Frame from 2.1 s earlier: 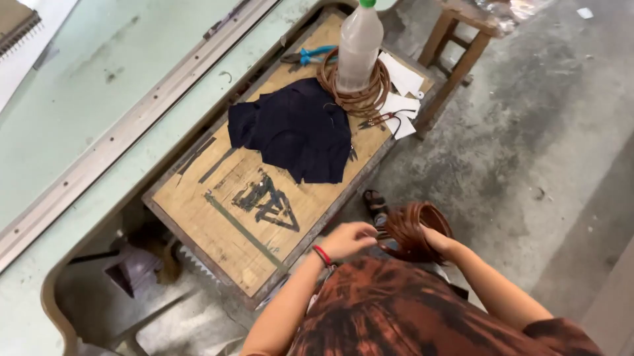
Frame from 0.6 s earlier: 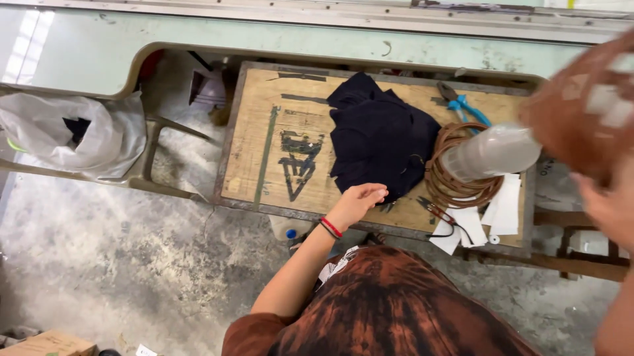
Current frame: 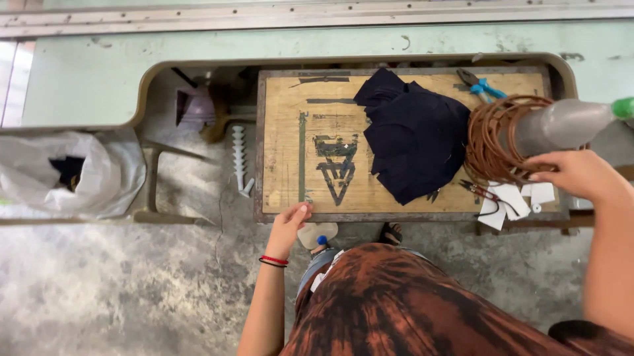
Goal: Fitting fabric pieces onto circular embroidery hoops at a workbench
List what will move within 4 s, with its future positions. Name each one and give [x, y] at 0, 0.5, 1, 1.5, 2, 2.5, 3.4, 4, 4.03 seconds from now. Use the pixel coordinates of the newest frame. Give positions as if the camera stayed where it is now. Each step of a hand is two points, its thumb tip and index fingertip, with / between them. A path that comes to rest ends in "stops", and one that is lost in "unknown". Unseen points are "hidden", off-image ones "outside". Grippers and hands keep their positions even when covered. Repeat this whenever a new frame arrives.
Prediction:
brown outer hoop ring: hidden hidden [357, 154] [336, 149] stops
brown inner hoop ring: hidden hidden [357, 152] [336, 148] [336, 147] [336, 149] [295, 99] stops
left hand: [306, 207]/[312, 206] [298, 184]/[307, 184] [301, 144]/[325, 147] [315, 164]/[308, 155] [317, 162]/[307, 143] [327, 181]/[331, 176] [355, 155]/[345, 129] [328, 185]/[330, 171] [325, 182]/[324, 167]
right hand: [532, 173]/[529, 163] [518, 157]/[521, 157] [392, 167]/[383, 168] [358, 156]/[364, 135] [362, 157]/[365, 135] [363, 156]/[364, 136] [413, 123]/[413, 89] [360, 192]/[359, 187] [359, 186]/[359, 182]

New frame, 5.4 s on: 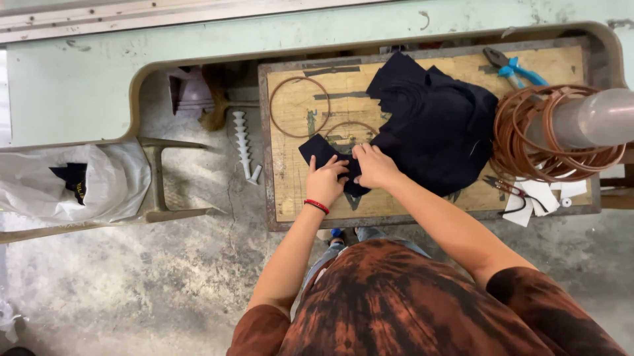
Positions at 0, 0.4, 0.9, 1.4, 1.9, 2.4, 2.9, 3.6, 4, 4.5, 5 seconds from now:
brown outer hoop ring: [352, 152] [352, 152] [352, 152] [352, 152] [352, 152] [350, 152] [390, 226] outside hidden hidden hidden
brown inner hoop ring: [300, 107] [297, 107] [350, 151] [350, 149] [346, 144] [351, 153] [400, 234] outside hidden hidden hidden
curved navy fabric piece: [349, 176] [347, 170] [348, 172] [348, 172] [348, 172] [351, 172] [378, 236] outside hidden hidden hidden
left hand: [344, 174]/[346, 166] [296, 141]/[300, 134] [324, 163]/[331, 149] [337, 142]/[328, 124] [341, 141]/[327, 118] [338, 139]/[327, 119] [368, 197]/[367, 186] [496, 340]/[500, 324] [444, 311]/[445, 295] [345, 256]/[344, 240] [332, 215]/[333, 199]
right hand: [354, 183]/[356, 158] [383, 147]/[379, 139] [383, 146]/[378, 137] [356, 142]/[366, 120] [352, 142]/[362, 119] [357, 137]/[363, 116] [410, 203]/[408, 198] outside outside [552, 180]/[559, 163] [551, 158]/[564, 163]

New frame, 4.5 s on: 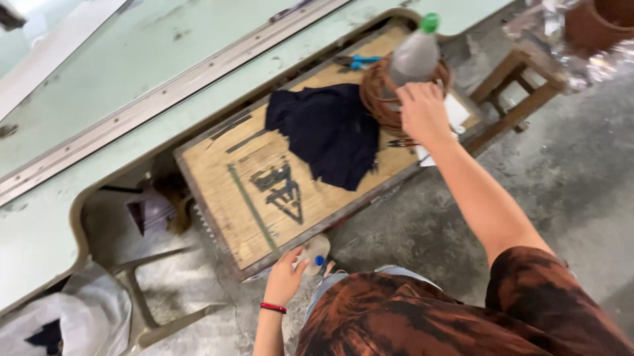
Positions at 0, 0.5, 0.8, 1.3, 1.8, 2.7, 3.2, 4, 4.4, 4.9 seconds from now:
brown outer hoop ring: hidden hidden [386, 8] [271, 187] [271, 174] stops
brown inner hoop ring: hidden hidden [392, 9] [276, 189] [276, 176] [271, 170] [223, 153] stops
curved navy fabric piece: hidden hidden hidden hidden hidden hidden hidden [296, 207] [289, 196] [280, 196]
curved navy fabric piece: hidden hidden hidden hidden hidden hidden hidden [322, 219] [331, 204] [326, 195]
left hand: [309, 261]/[305, 250] [271, 228]/[270, 216] [247, 187]/[229, 163] [265, 206]/[263, 202] [258, 192]/[247, 186] [261, 194]/[266, 192] [237, 171]/[236, 165] [292, 218]/[297, 214] [269, 194]/[265, 187] [303, 216]/[305, 213]
right hand: [407, 109]/[401, 95] [406, 97]/[419, 96] [380, 62]/[390, 66] [289, 177]/[289, 158] [290, 165]/[285, 148] [298, 144]/[287, 131] [357, 103]/[357, 101] [296, 208]/[285, 197] [293, 174]/[289, 171] [292, 172]/[287, 170]

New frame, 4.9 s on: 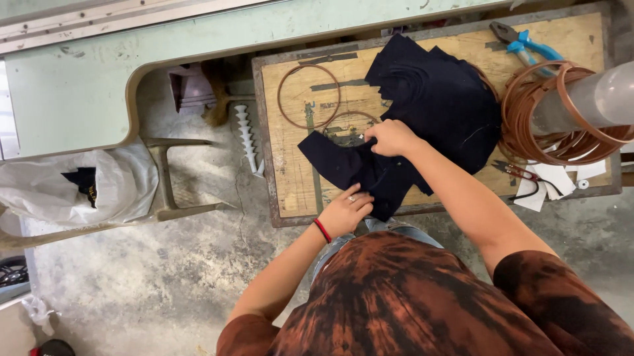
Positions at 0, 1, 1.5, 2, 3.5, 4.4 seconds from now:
brown inner hoop ring: [309, 96] [309, 96] [309, 96] [309, 96] [309, 96] [352, 142]
curved navy fabric piece: [391, 185] [487, 101] stops
left hand: [369, 209]/[371, 205] [364, 203]/[358, 165] [360, 195]/[358, 161] [358, 192]/[359, 161] [341, 184]/[354, 165] [336, 168]/[342, 164]
right hand: [371, 147]/[366, 141] [373, 142]/[367, 138] [373, 145]/[371, 138] [388, 177]/[393, 169] [390, 161]/[373, 144] [400, 139]/[388, 122]

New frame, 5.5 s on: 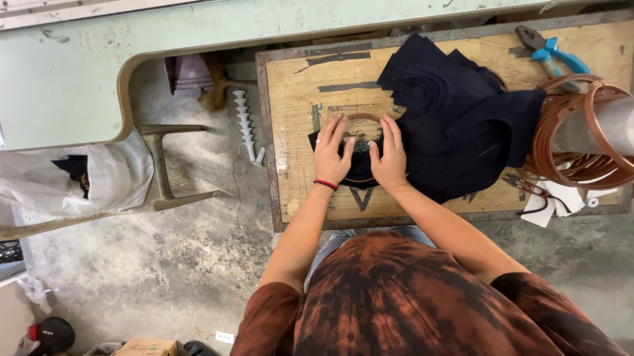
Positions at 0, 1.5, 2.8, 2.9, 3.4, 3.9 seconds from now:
brown outer hoop ring: [361, 147] [361, 147] [361, 147] [361, 147] [364, 160] [422, 290]
brown inner hoop ring: [361, 147] [361, 152] [362, 152] [362, 152] [364, 161] [424, 293]
curved navy fabric piece: [360, 169] [360, 169] [364, 168] [363, 169] [356, 175] [414, 305]
left hand: [352, 137]/[346, 119] [350, 155]/[353, 137] [351, 198]/[360, 177] [353, 196]/[364, 176] [339, 199]/[313, 169] [421, 266]/[429, 258]
right hand: [372, 140]/[380, 117] [367, 160]/[369, 135] [381, 170]/[381, 173] [386, 175]/[383, 177] [385, 198]/[374, 190] [458, 292]/[455, 280]

